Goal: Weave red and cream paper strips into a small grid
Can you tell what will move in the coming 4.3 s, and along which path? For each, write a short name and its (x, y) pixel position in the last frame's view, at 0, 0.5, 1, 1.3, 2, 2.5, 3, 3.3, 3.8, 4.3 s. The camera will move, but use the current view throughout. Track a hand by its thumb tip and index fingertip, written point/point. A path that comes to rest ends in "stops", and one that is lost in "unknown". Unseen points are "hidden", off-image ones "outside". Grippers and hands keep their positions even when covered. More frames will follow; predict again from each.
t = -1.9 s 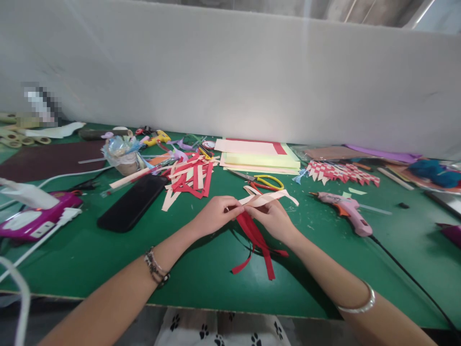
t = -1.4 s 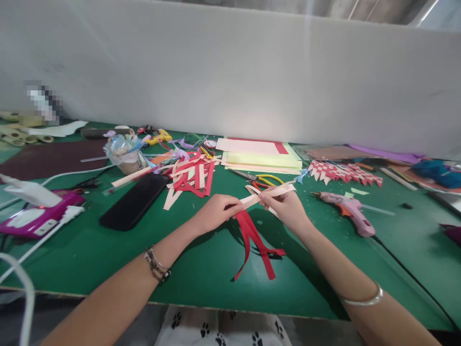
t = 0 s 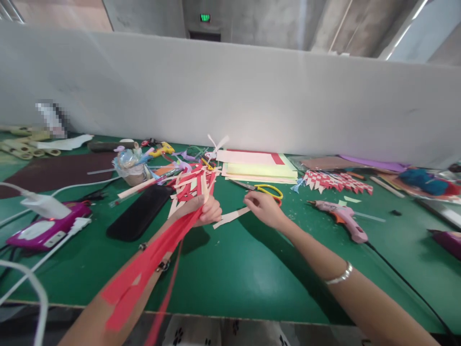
woven bundle of red and cream paper strips: (184, 223) (181, 218) (210, 217) (240, 218) (241, 219) (242, 221) (241, 228) (242, 229) (247, 240) (246, 231)
folded red paper strip: hidden hidden (252, 182) (283, 194) (280, 210) (281, 211) (283, 214) (282, 215) (276, 214) (278, 211)
folded cream paper strip: (233, 216) (248, 208) stops
left hand: (205, 194)/(200, 210) (199, 184)/(195, 209) (218, 196)/(212, 208) (236, 203)/(229, 214) (240, 203)/(233, 214) (241, 204)/(234, 216) (244, 213)/(236, 224) (246, 217)/(238, 229) (252, 228)/(252, 237) (250, 218)/(246, 230)
right hand: (246, 200)/(244, 205) (209, 180)/(212, 177) (242, 170)/(241, 175) (277, 190)/(277, 199) (275, 199)/(278, 212) (275, 200)/(278, 214) (274, 201)/(276, 214) (273, 202)/(275, 215) (269, 206)/(271, 218) (272, 204)/(273, 215)

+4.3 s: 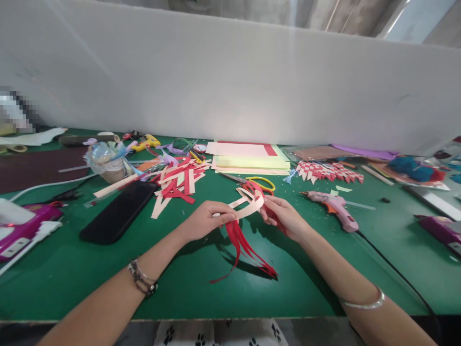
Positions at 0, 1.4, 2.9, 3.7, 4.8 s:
woven bundle of red and cream paper strips: (234, 229) (231, 223) (233, 223) (243, 225) (245, 227)
folded red paper strip: (268, 206) (274, 191) (262, 197) (253, 224) (254, 228)
left hand: (237, 215)/(234, 227) (229, 208)/(225, 218) (230, 205)/(227, 216) (236, 207)/(233, 219) (236, 208)/(237, 215)
right hand: (262, 198)/(262, 209) (274, 190)/(272, 199) (260, 206)/(261, 209) (248, 206)/(246, 220) (244, 215)/(255, 228)

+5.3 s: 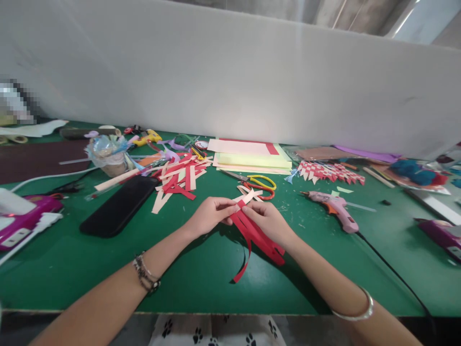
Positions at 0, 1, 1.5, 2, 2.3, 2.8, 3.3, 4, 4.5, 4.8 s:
woven bundle of red and cream paper strips: (248, 226) (248, 228) (248, 229) (248, 229) (247, 227) (244, 212) (237, 227) (222, 242) (219, 250) (221, 259)
left hand: (240, 208)/(241, 211) (239, 210)/(240, 210) (239, 210)/(239, 215) (240, 208)/(237, 216) (239, 206)/(236, 214) (233, 199)/(228, 207) (219, 214)/(213, 225) (222, 231)/(220, 249) (217, 240)/(214, 261) (212, 269)/(216, 250)
right hand: (243, 207)/(241, 217) (244, 210)/(246, 221) (241, 213)/(246, 224) (241, 213)/(250, 224) (241, 209)/(237, 213) (244, 215)/(242, 224) (269, 209)/(266, 209) (233, 249)/(220, 238) (230, 257)/(224, 254) (227, 262)/(228, 264)

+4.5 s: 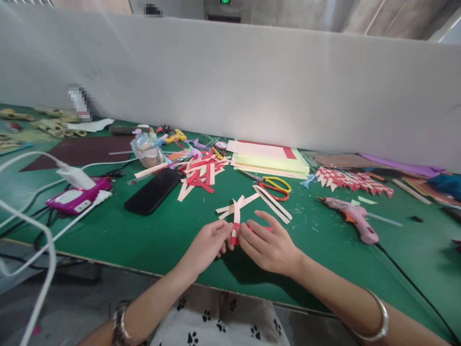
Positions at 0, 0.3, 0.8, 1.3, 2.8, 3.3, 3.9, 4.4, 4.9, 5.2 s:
woven bundle of red and cream paper strips: (236, 234) (236, 243) (241, 245) (255, 246) (248, 245) (247, 244) (248, 245) (253, 246) (246, 244) (246, 243)
left hand: (234, 225)/(231, 243) (228, 250)/(232, 236) (237, 283)/(237, 247) (240, 311)/(238, 250) (236, 315)/(242, 253) (233, 315)/(243, 255) (229, 313)/(244, 256) (233, 311)/(244, 255) (233, 301)/(241, 249) (227, 308)/(243, 249)
right hand: (245, 241)/(239, 238) (241, 246)/(241, 249) (251, 250)/(241, 244) (286, 263)/(268, 251) (257, 248)/(255, 244) (261, 246)/(255, 247) (260, 243)/(255, 242) (267, 228)/(264, 227) (247, 248)/(240, 237) (249, 246)/(242, 237)

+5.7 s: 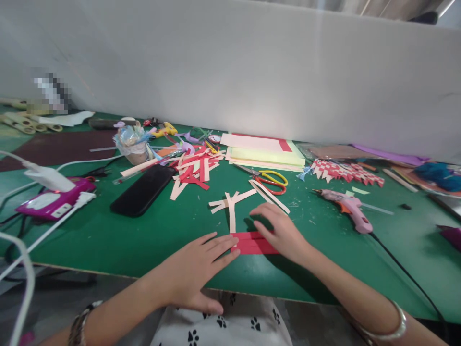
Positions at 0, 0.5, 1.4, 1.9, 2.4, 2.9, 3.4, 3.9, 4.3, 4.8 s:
long cream paper strip: (270, 196) (260, 189) (278, 225) (294, 206) (291, 205) (289, 204) (288, 207) (290, 209) (294, 196) (272, 182)
left hand: (221, 317)/(240, 255) (238, 263)/(245, 236) (258, 232)/(263, 226) unknown
right hand: (257, 222)/(250, 217) (265, 191)/(262, 190) (287, 208)/(278, 215) (278, 193)/(276, 192) (275, 194)/(273, 190) (273, 194)/(272, 192) (274, 195)/(272, 193) (276, 195)/(273, 193) (281, 187)/(277, 182) (277, 180)/(268, 161)

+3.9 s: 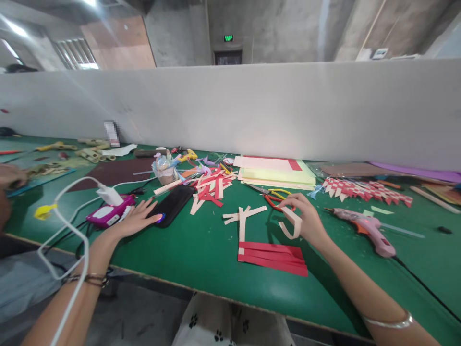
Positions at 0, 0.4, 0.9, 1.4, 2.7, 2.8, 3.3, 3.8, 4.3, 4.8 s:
long cream paper strip: (295, 223) (296, 211) (273, 197) (287, 179) (288, 220) (288, 218) (292, 221) (290, 224) (290, 224) (290, 219)
left hand: (161, 216)/(155, 203) (186, 202)/(188, 203) (264, 192)/(261, 206) (281, 199)/(281, 210) (167, 223)/(160, 205) (166, 219)/(160, 202) (172, 201)/(168, 191) (172, 205)/(169, 195) (172, 215)/(175, 204) (179, 199)/(178, 209)
right hand: (282, 210)/(280, 208) (285, 203)/(282, 198) (279, 196)/(270, 181) (293, 186)/(294, 164) (293, 211)/(291, 212) (294, 209)/(291, 212) (296, 211)/(295, 216) (291, 215)/(292, 219) (292, 214)/(291, 218) (295, 209)/(293, 215)

